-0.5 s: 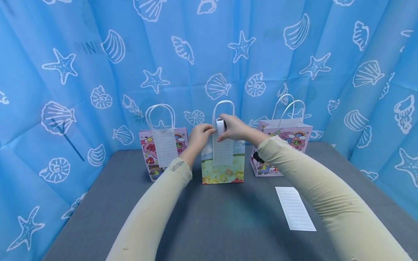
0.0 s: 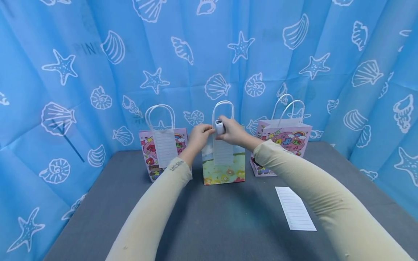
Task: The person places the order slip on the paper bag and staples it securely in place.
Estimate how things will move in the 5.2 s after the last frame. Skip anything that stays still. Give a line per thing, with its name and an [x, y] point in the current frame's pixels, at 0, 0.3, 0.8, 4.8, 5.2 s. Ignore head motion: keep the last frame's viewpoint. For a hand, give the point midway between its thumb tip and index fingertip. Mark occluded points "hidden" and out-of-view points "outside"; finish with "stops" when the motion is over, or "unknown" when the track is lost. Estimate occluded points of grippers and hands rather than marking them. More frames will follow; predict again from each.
white stapler: [220, 128] [220, 124] [263, 124] [334, 187] [336, 186]
left hand: [219, 130] [219, 129] [216, 124] [215, 163] [228, 174]
right hand: [219, 132] [220, 127] [260, 124] [342, 175] [310, 180]

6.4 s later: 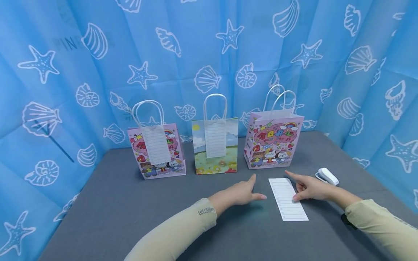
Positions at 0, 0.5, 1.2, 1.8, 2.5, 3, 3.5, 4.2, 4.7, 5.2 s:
white lined order slip: [287, 199] [287, 199] [288, 199] [288, 199] [278, 193] [277, 189] [277, 181] [281, 173] [281, 164] [280, 152]
left hand: [264, 185] [273, 188] [278, 191] [279, 190] [277, 183] [276, 179] [276, 171] [276, 151] [276, 143] [273, 129]
right hand: [292, 185] [291, 186] [290, 189] [289, 191] [288, 179] [291, 167] [294, 162] [296, 151] [296, 142] [297, 131]

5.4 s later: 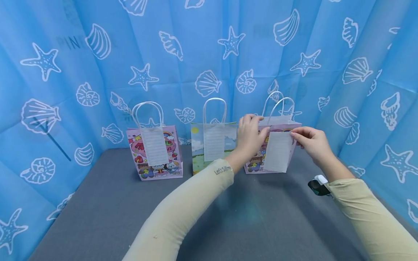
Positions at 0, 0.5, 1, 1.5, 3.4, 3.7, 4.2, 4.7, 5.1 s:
white stapler: [322, 181] [322, 181] [322, 181] [322, 181] [323, 186] [324, 185] [321, 187] [322, 174] [320, 168]
white lined order slip: [278, 152] [274, 144] [273, 142] stops
right hand: [296, 133] [293, 127] [294, 124] [288, 125] [333, 176] [333, 178] [327, 182] [322, 176] [318, 168]

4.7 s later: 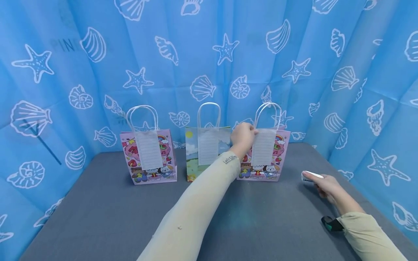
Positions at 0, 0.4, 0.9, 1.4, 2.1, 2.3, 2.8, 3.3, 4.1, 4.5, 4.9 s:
white stapler: [312, 177] [311, 171] [305, 167] [303, 156] [301, 149] [300, 146] [297, 140] [290, 133] [269, 127] stops
right hand: [313, 179] [309, 172] [301, 166] [302, 153] [303, 145] [303, 142] [301, 134] [289, 131] [269, 129] [266, 130] [265, 131]

